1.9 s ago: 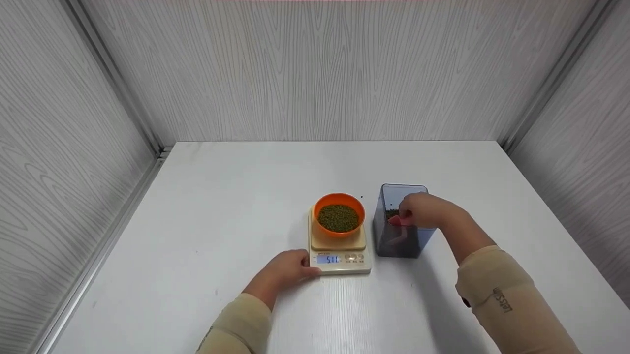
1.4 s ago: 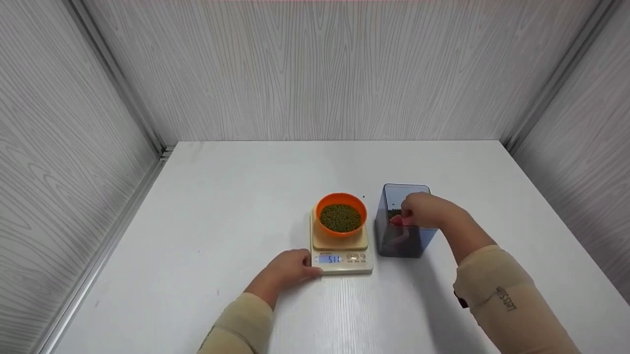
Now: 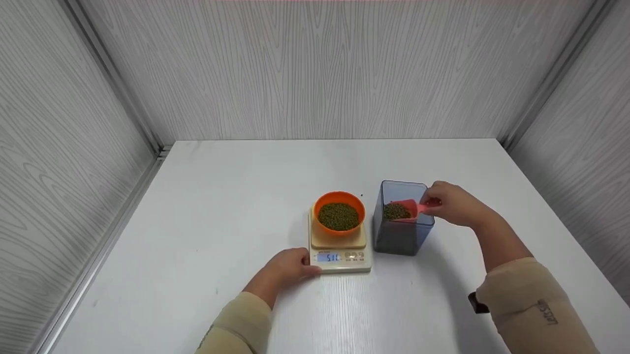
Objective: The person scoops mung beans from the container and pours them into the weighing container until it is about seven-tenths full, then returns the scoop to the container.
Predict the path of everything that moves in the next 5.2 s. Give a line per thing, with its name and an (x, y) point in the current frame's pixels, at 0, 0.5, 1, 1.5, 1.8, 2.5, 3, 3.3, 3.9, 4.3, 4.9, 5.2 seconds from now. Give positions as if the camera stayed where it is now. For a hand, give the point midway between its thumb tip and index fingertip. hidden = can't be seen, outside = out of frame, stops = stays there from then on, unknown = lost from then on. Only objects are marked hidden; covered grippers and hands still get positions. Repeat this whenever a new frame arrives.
red plastic scoop: (405, 209) (409, 208) (413, 202) (414, 200) (409, 195) (382, 194) (379, 196) (378, 195) (374, 193) (372, 192) (365, 194) (366, 196)
right hand: (418, 205) (426, 204) (430, 201) (428, 201) (424, 196) (398, 190) (396, 189) (395, 189) (389, 186) (385, 186) (380, 188) (380, 189)

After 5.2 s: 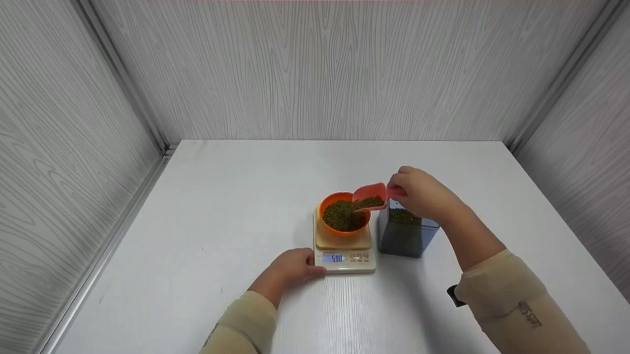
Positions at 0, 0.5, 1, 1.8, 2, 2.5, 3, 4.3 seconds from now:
red plastic scoop: (372, 197) (372, 199) (375, 196) (416, 200) (413, 217) hidden hidden (405, 219)
right hand: (387, 190) (388, 192) (392, 190) (428, 188) (418, 200) (407, 198) (410, 203) (406, 213)

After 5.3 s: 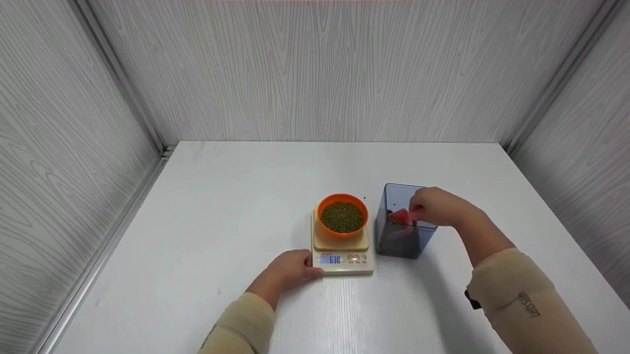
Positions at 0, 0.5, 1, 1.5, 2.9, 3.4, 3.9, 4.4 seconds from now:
red plastic scoop: (402, 217) (406, 216) (412, 214) (418, 208) (376, 198) (365, 198) (364, 193) (407, 185)
right hand: (407, 213) (417, 209) (427, 207) (435, 204) (391, 193) (379, 191) (378, 185) (423, 177)

